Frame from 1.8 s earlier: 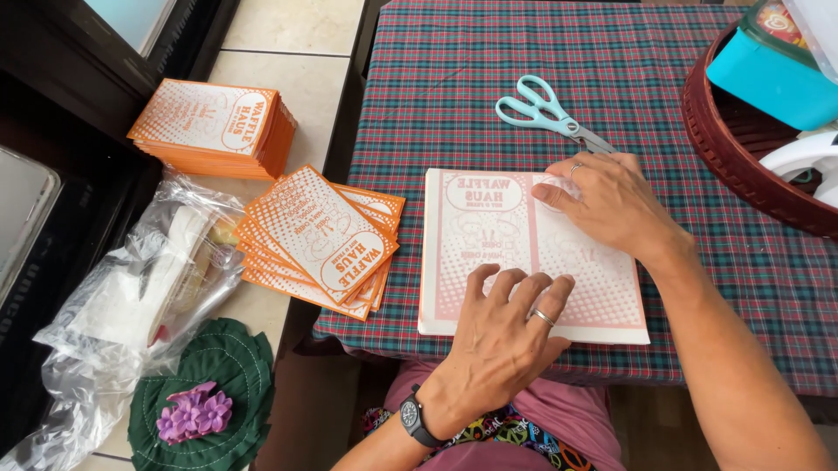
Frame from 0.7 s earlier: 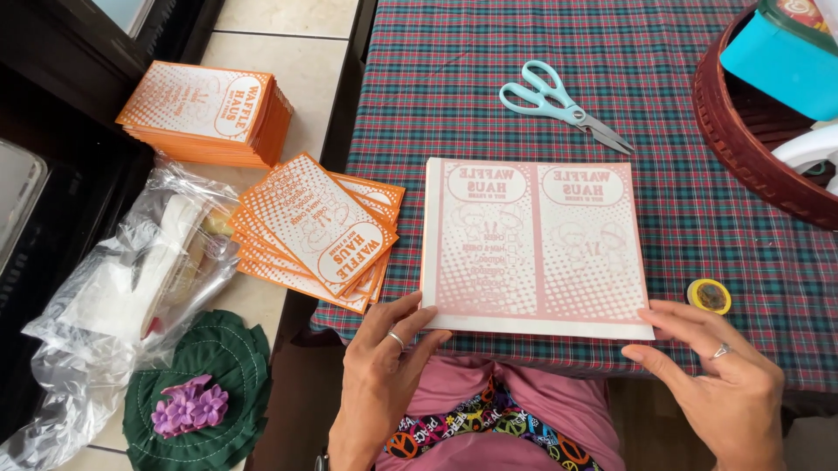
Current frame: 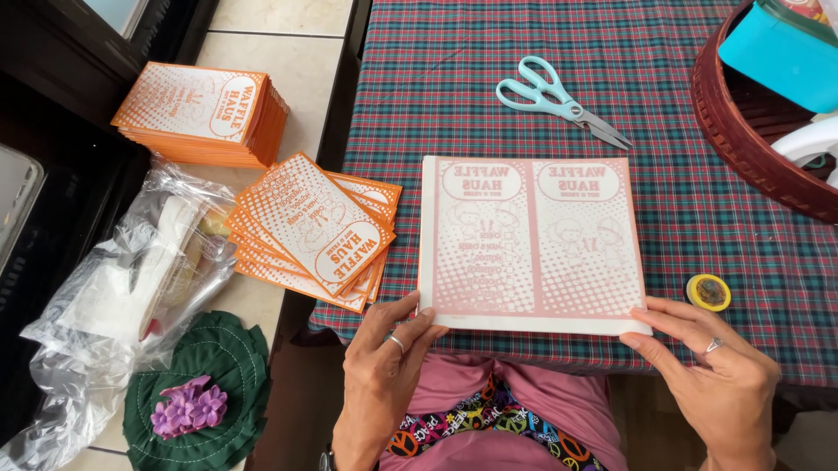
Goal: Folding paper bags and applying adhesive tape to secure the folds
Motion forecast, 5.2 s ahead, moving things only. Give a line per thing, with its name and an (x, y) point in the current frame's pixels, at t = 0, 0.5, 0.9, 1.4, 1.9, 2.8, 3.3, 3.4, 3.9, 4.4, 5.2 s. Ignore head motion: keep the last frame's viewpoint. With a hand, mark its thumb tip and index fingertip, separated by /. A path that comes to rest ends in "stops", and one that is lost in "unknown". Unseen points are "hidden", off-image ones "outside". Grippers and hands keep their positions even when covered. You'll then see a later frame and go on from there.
left hand: (438, 327)/(430, 312) (445, 324)/(433, 313) (448, 329)/(433, 318) (463, 329)/(441, 319) (463, 328)/(450, 314) (461, 332)/(448, 315) (460, 327)/(446, 317) (460, 327)/(446, 317) (466, 330)/(444, 317) (459, 314)/(444, 316) (451, 314)/(445, 312)
right hand: (626, 334)/(639, 310) (626, 335)/(638, 312) (627, 336)/(638, 313) (626, 337)/(638, 310) (549, 332)/(553, 318) (552, 333)/(552, 316) (553, 330)/(553, 318) (553, 329)/(553, 319) (554, 314)/(559, 311) (544, 330)/(553, 315) (549, 314)/(556, 313)

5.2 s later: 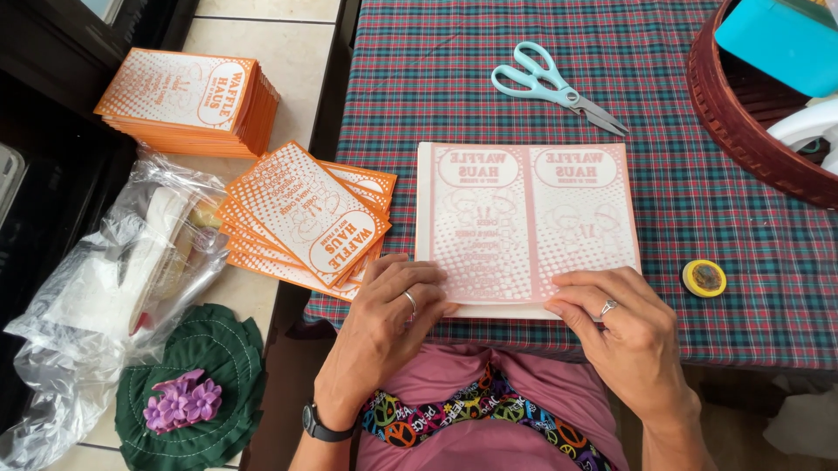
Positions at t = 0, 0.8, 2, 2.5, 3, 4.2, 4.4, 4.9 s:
left hand: (449, 301)/(443, 298) (449, 313)/(431, 284) (435, 307)/(423, 301) (431, 291)/(425, 288) (429, 290)/(427, 288) (440, 300)/(437, 296) stops

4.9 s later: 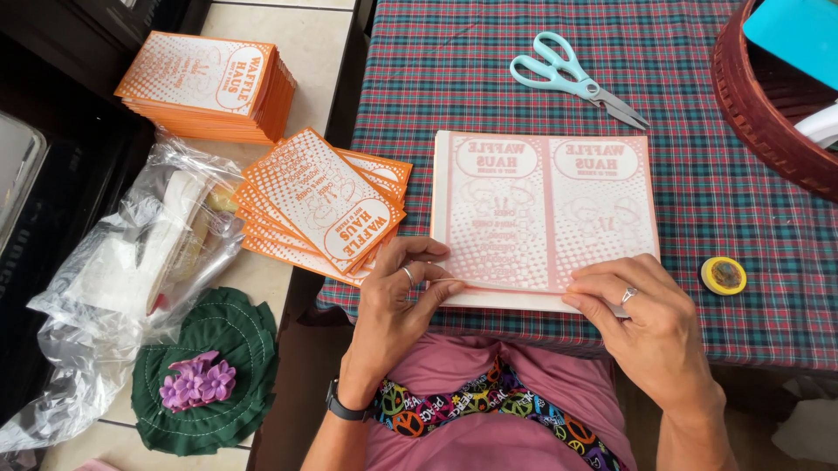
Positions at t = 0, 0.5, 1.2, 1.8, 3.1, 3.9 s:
left hand: (457, 283)/(449, 281) (458, 280)/(450, 282) (457, 283)/(454, 284) (470, 299)/(457, 269) (462, 301)/(443, 291) (456, 275)/(445, 287)

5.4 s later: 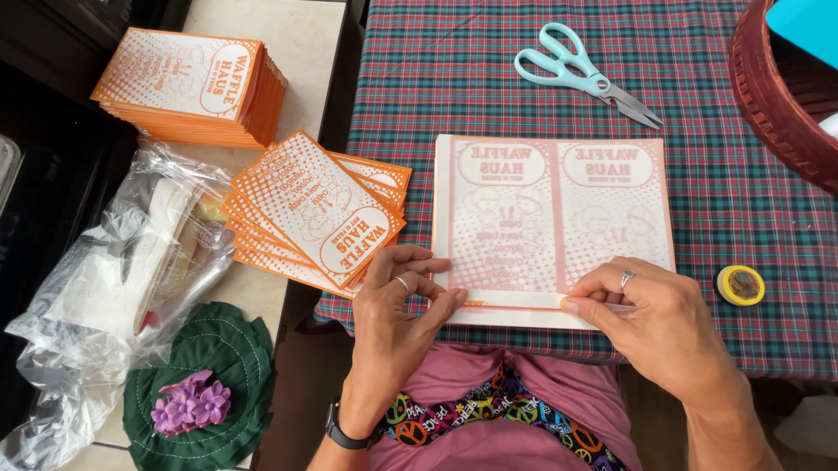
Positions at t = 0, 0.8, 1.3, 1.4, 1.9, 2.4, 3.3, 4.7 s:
left hand: (461, 290)/(443, 302) (467, 308)/(483, 302) (483, 349)/(490, 306) (491, 351)/(504, 310) (491, 350)/(536, 311) (495, 345)/(547, 311) (505, 341)/(580, 310) (505, 342)/(584, 308)
right hand: (567, 301)/(580, 304) (562, 306)/(580, 305) (566, 306)/(599, 306) (578, 308)/(603, 309) (600, 314)/(601, 304) (594, 314)/(602, 310) (618, 317)/(630, 304) (667, 316)/(670, 288)

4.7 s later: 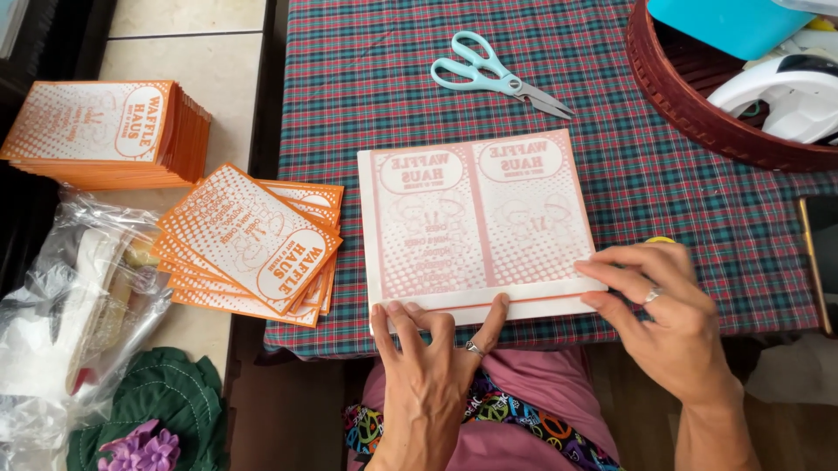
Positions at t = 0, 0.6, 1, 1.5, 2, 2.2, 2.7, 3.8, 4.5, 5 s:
printed Waffle Haus paper sheet: (479, 221) (478, 223) (478, 222) (479, 221) (472, 224) (468, 225) (469, 229) (460, 237) (460, 241) (464, 223)
small round yellow cap: (661, 249) (661, 249) (661, 249) (661, 249) (599, 286) (512, 316) (497, 317) (506, 303) (452, 309) (456, 305)
left hand: (443, 341)/(508, 297) (440, 337)/(499, 300) (433, 354)/(454, 308) (442, 336)/(478, 302) (440, 345)/(476, 304) (447, 343)/(471, 306) (446, 346)/(471, 307) (427, 349)/(454, 319) (438, 345)/(442, 313) (481, 348)/(445, 306)
right hand: (586, 293)/(583, 266) (567, 294)/(581, 292) (574, 294)/(586, 280) (619, 272)/(616, 261) (578, 307)/(595, 284) (496, 336)/(496, 312) (479, 337)/(482, 311) (488, 334)/(491, 283) (454, 353)/(477, 315) (482, 325)/(488, 303)

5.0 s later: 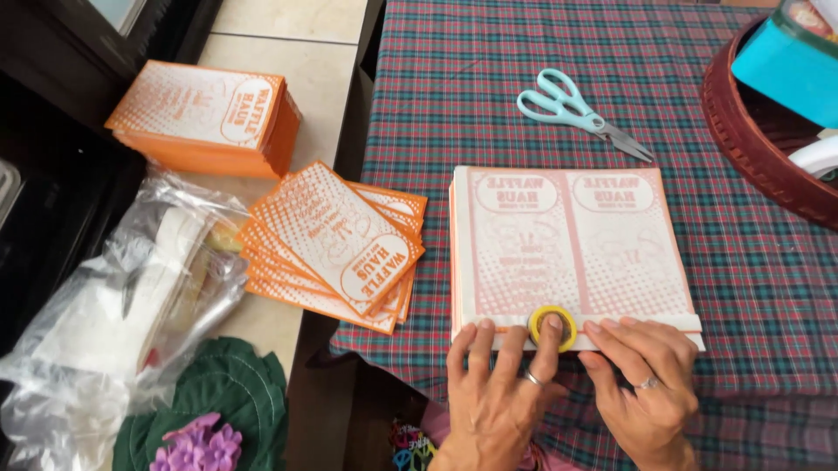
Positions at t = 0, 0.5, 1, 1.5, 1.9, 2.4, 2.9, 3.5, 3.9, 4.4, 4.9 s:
small round yellow cap: (551, 328) (553, 327) (563, 339) (484, 333) (551, 340) (539, 344) (570, 350) (591, 350) (584, 345) (736, 295) (731, 308)
left hand: (572, 375)/(552, 326) (582, 351)/(552, 319) (594, 354)/(567, 329) (495, 343)/(485, 325) (572, 364)/(566, 336) (568, 370)/(562, 344) (598, 386)/(596, 351) (597, 382)/(594, 350) (558, 374)/(544, 334) (562, 360)/(546, 329) (600, 384)/(550, 331)
right hand: (583, 352)/(590, 330) (593, 346)/(596, 326) (598, 347)/(594, 328) (589, 350)/(591, 336) (596, 352)/(593, 338) (593, 352)/(593, 337) (595, 351)/(597, 339) (620, 379)/(616, 338) (573, 360)/(591, 332) (720, 288)/(749, 280) (721, 307)/(734, 297)

